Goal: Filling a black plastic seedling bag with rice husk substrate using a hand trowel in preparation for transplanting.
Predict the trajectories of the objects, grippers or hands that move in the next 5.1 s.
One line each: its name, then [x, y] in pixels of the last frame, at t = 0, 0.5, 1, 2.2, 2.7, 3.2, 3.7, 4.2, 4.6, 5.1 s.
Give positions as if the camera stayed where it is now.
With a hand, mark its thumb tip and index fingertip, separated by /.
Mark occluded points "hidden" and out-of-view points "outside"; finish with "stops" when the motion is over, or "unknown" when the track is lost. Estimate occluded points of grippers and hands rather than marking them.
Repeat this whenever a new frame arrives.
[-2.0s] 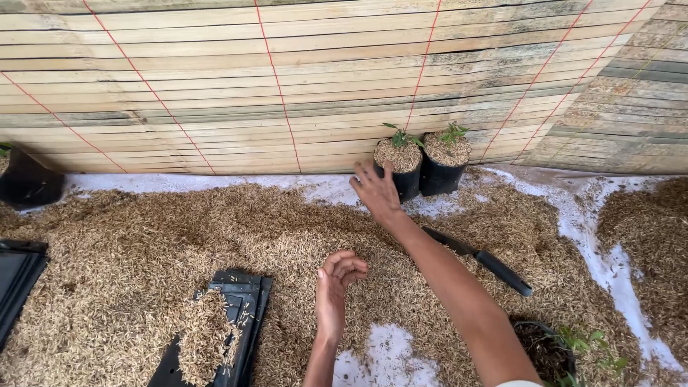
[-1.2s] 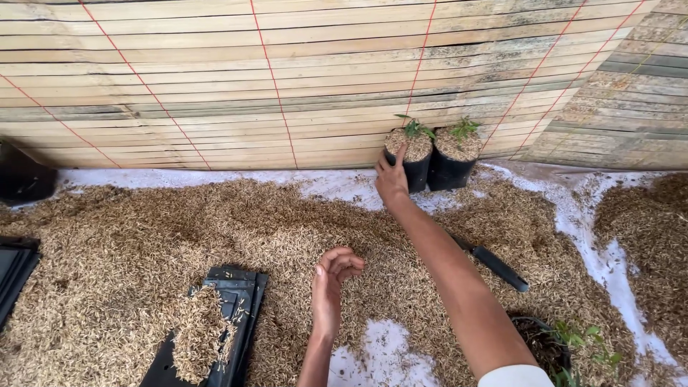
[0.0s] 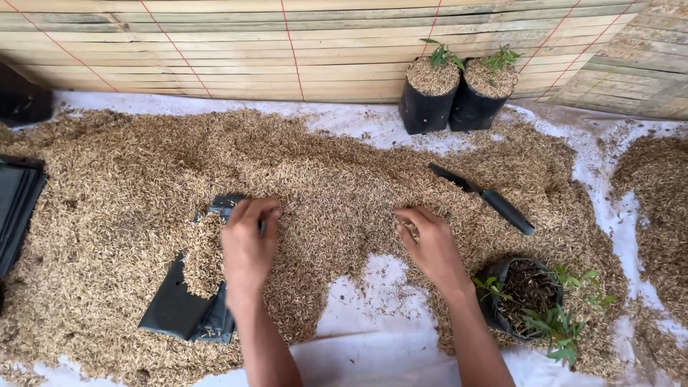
black plastic seedling bag: [200, 271] [200, 271] [192, 277] [215, 266] [251, 229] [356, 220] [422, 258] [417, 271] [411, 277] [417, 279]
left hand: [276, 214]/[278, 206] [215, 295]/[186, 245] [228, 242]/[224, 232] [204, 246]/[201, 240] [245, 235]/[241, 227] [316, 193]/[321, 195] [419, 264]/[397, 218] [374, 256]/[386, 245] [381, 253]/[393, 245] [389, 252]/[398, 243]
right hand: [401, 226]/[393, 212] [414, 240]/[408, 224] [420, 237]/[412, 223] [419, 241]/[412, 224] [413, 241]/[406, 224] [387, 248]/[384, 233] [441, 250]/[436, 245] [448, 268]/[444, 241] [427, 280]/[414, 264] [414, 298]/[405, 288]

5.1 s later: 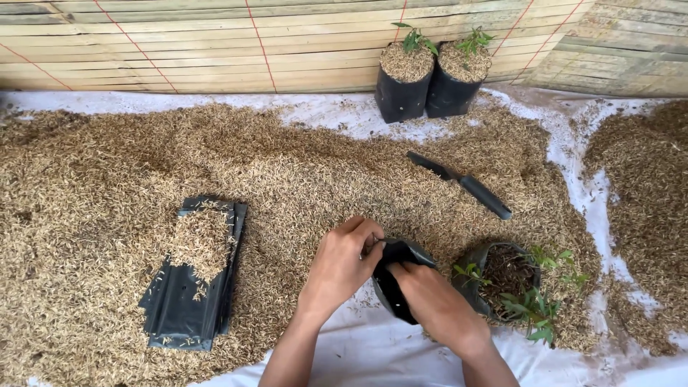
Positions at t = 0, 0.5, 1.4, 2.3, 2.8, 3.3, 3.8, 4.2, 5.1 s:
dark hand trowel: [460, 180] [460, 180] [460, 180] [460, 180] [460, 180] [460, 180] [477, 169] [487, 155] [464, 152]
left hand: [370, 248]/[379, 239] [368, 252]/[378, 244] [366, 259]/[367, 264] [358, 250]/[367, 241] [365, 251]/[374, 249] [360, 254]/[370, 240] [364, 252]/[368, 226] [366, 249]/[367, 222] [368, 256]/[377, 249]
right hand: [397, 293]/[387, 284] [387, 275]/[385, 272] [399, 281]/[399, 276] [407, 284]/[396, 268] [401, 246]/[393, 234] [447, 271]/[438, 256] [495, 178]/[492, 167] [497, 152]/[508, 158] [460, 150]/[470, 148]

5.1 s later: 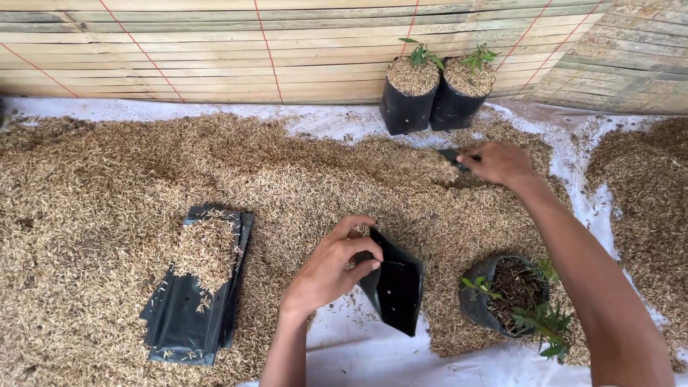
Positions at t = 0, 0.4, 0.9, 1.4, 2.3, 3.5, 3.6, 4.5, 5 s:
black plastic seedling bag: [392, 281] [402, 257] [397, 262] [397, 263] [395, 255] [393, 267] [393, 273] [396, 281] [388, 280]
dark hand trowel: [464, 160] [480, 162] [448, 213] [457, 216] [467, 190] [448, 239] [445, 243] [427, 271] [408, 270]
left hand: [371, 263]/[381, 257] [378, 242]/[380, 236] [377, 237]/[379, 236] [370, 250]/[373, 249] [371, 251]/[375, 248] [377, 272]/[380, 270] [374, 281]/[378, 277] [367, 267]/[390, 251] [371, 288]/[376, 273]
right hand: [460, 158]/[469, 157] [491, 158]/[497, 156] [460, 207]/[472, 210] [474, 210]/[475, 200] [473, 185]/[483, 182] [464, 238]/[481, 228] [472, 245]/[476, 229] [465, 286]/[445, 270] [414, 284]/[433, 252]

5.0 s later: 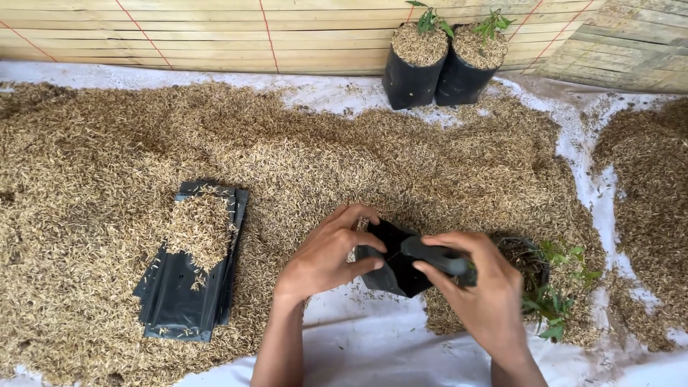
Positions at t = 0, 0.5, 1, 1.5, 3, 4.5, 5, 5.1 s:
dark hand trowel: [417, 250] [419, 246] [402, 264] [413, 259] [425, 249] [420, 255] [415, 254] [404, 252]
left hand: [375, 268]/[380, 253] [360, 276]/[367, 271] [359, 271]/[365, 268] [362, 275]/[367, 272] [361, 279]/[364, 275] [369, 275]/[371, 269] [356, 290]/[368, 272] [353, 297]/[366, 268]
right hand: [421, 265]/[442, 233] [425, 266]/[450, 246] [406, 284]/[429, 264] [409, 266]/[439, 258] [425, 258]/[449, 248] [431, 277]/[453, 259] [428, 279]/[450, 260] [414, 279]/[434, 259]

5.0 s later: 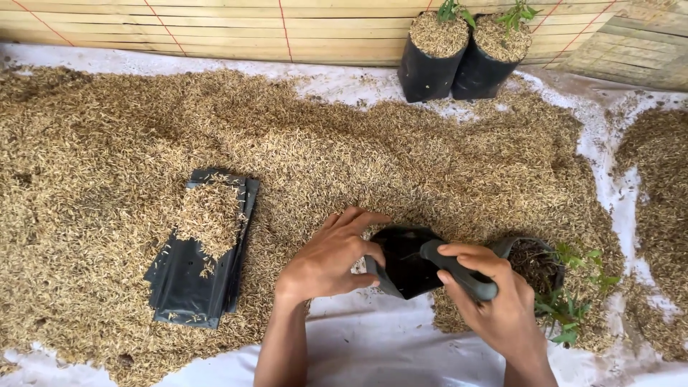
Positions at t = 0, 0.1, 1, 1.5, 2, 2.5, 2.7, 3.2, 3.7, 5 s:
dark hand trowel: [430, 252] [419, 250] [539, 179] [488, 128] [480, 126] [485, 164] [479, 192] [453, 219] [507, 127] [501, 137]
left hand: [368, 285]/[380, 268] [364, 292]/[379, 264] [382, 276]/[379, 267] [387, 268]/[396, 246] [385, 261]/[395, 247] [388, 252]/[395, 244] [386, 247]/[393, 225] [387, 241]/[388, 212] [387, 244]/[388, 215] [371, 261]/[378, 258]
right hand: [443, 277]/[467, 260] [427, 277]/[450, 257] [591, 154]/[632, 138] [528, 101]/[545, 99] [527, 101]/[537, 103] [523, 127]/[537, 124] [517, 151]/[528, 144] [488, 209]/[520, 195] [560, 112]/[576, 115] [555, 114]/[561, 118]

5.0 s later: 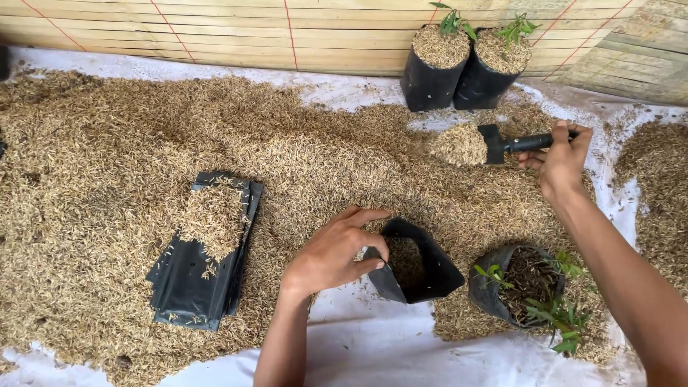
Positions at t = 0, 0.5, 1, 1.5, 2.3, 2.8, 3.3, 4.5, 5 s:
black plastic seedling bag: [414, 263] [416, 268] [413, 266] [404, 266] [401, 257] [401, 260] [402, 269] [399, 274] [396, 272]
dark hand trowel: [505, 145] [488, 204] [474, 257] [433, 259] [426, 251] [418, 255] [425, 269] [434, 284] [426, 295]
left hand: [375, 265]/[382, 262] [375, 265]/[381, 261] [377, 270]/[384, 252] [381, 268]/[388, 228] [375, 231]/[387, 200] [380, 229]/[396, 206] [384, 228]/[399, 208] [370, 226]/[374, 225] [372, 226]/[376, 223]
right hand: [559, 123]/[564, 127] [534, 165]/[538, 162] [514, 278]/[564, 281] [447, 279]/[465, 252] [439, 274]/[472, 274] [430, 281]/[456, 286] [437, 291]/[456, 268] [432, 301]/[458, 293] [427, 307]/[453, 299]

